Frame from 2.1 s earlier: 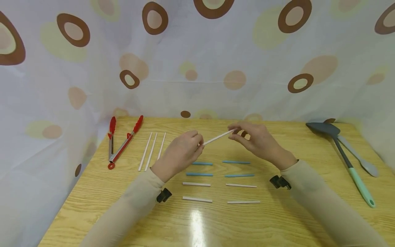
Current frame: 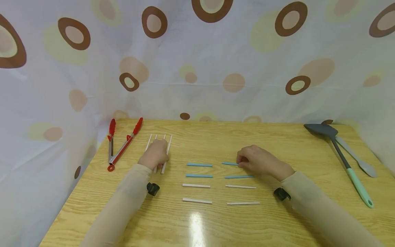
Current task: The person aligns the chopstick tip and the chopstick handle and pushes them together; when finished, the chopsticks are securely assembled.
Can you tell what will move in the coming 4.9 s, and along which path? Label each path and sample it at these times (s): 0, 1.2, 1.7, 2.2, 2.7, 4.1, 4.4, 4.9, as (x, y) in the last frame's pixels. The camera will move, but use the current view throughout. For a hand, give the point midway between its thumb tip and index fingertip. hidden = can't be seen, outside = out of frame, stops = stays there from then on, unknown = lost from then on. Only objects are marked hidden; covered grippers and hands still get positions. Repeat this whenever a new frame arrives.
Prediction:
blue chopstick handle: (200, 165) (202, 165) (202, 165) (201, 166) (200, 157) (204, 139) stops
blue chopstick tip: (235, 164) (235, 164) (235, 164) (235, 164) (236, 157) (233, 140) stops
left hand: (172, 154) (204, 162) (204, 163) (204, 164) (203, 155) (208, 140) stops
right hand: (241, 163) (242, 163) (242, 163) (241, 162) (242, 155) (242, 141) stops

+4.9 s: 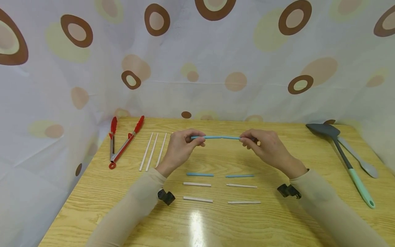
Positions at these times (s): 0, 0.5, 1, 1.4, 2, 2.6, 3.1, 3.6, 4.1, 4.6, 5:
blue chopstick handle: (206, 137) (206, 139) (207, 139) (208, 139) (208, 148) (183, 151) (177, 160) (175, 161) stops
blue chopstick tip: (235, 138) (234, 139) (234, 139) (235, 139) (234, 144) (192, 135) (181, 141) (177, 143) stops
left hand: (209, 137) (210, 139) (211, 139) (212, 139) (210, 150) (184, 157) (181, 158) (180, 159) (180, 160) (179, 161) (197, 161)
right hand: (243, 141) (244, 141) (244, 140) (243, 140) (241, 145) (241, 159) (243, 167) (243, 172) stops

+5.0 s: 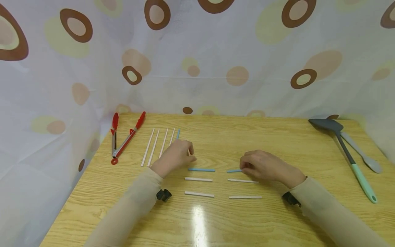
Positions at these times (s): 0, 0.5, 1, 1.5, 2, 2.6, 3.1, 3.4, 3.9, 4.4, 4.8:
blue chopstick handle: (202, 169) (205, 170) (204, 169) (205, 160) (206, 145) (208, 139) (209, 140) (210, 139) (210, 141) stops
blue chopstick tip: (240, 170) (240, 169) (240, 168) (241, 160) (244, 146) (242, 139) stops
left hand: (199, 157) (209, 168) (207, 168) (209, 159) (212, 146) (214, 140) (216, 141) (215, 140) (216, 142) (217, 143) (219, 145)
right hand: (245, 169) (245, 167) (246, 166) (247, 160) (249, 147) (250, 142) (247, 142) stops

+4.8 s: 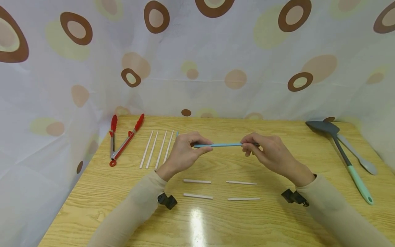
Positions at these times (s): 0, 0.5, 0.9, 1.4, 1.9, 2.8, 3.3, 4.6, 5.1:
blue chopstick handle: (210, 145) (209, 146) (209, 144) (210, 150) (202, 145) (188, 149) (183, 154) stops
blue chopstick tip: (239, 144) (238, 145) (239, 142) (237, 144) (218, 129) (195, 133) (186, 139) stops
left hand: (217, 147) (216, 146) (216, 146) (216, 151) (205, 149) (191, 154) (188, 159) (203, 177) (202, 179)
right hand: (244, 146) (244, 146) (245, 145) (240, 146) (243, 143) (244, 182) (244, 183) (246, 181) (245, 180)

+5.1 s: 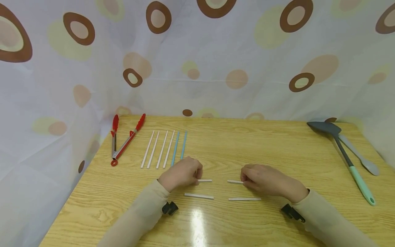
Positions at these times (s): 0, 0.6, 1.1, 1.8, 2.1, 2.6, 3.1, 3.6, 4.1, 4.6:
white chopstick handle: (200, 180) (203, 155) (206, 144) (207, 142) (208, 142) (211, 145) (211, 146) (211, 144) (213, 153) (213, 158)
white chopstick tip: (241, 182) (242, 158) (240, 145) (241, 142) (242, 142) (246, 144) (246, 145) (246, 143) (246, 148) (240, 144)
left hand: (203, 180) (208, 155) (211, 144) (213, 142) (214, 144) (216, 146) (217, 147) (217, 145) (218, 155) (216, 158)
right hand: (246, 180) (245, 158) (248, 147) (250, 143) (250, 144) (250, 146) (251, 147) (250, 146) (248, 151) (243, 144)

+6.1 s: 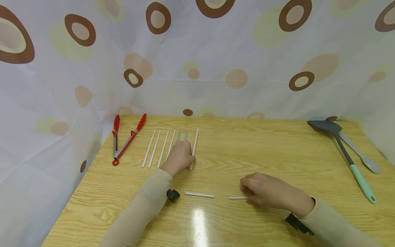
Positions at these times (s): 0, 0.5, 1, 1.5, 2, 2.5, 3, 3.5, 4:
white chopstick handle: (200, 195) (200, 195) (200, 195) (200, 195) (200, 194) (202, 189) (207, 164) (213, 145) (215, 144)
white chopstick tip: (244, 198) (245, 198) (244, 198) (245, 197) (245, 197) (244, 193) (250, 167) (252, 145) (251, 145)
left hand: (197, 158) (196, 158) (198, 155) (205, 190) (200, 190) (203, 185) (209, 164) (213, 147) (214, 146)
right hand: (249, 195) (249, 195) (248, 194) (249, 194) (249, 194) (248, 189) (251, 168) (259, 148) (258, 148)

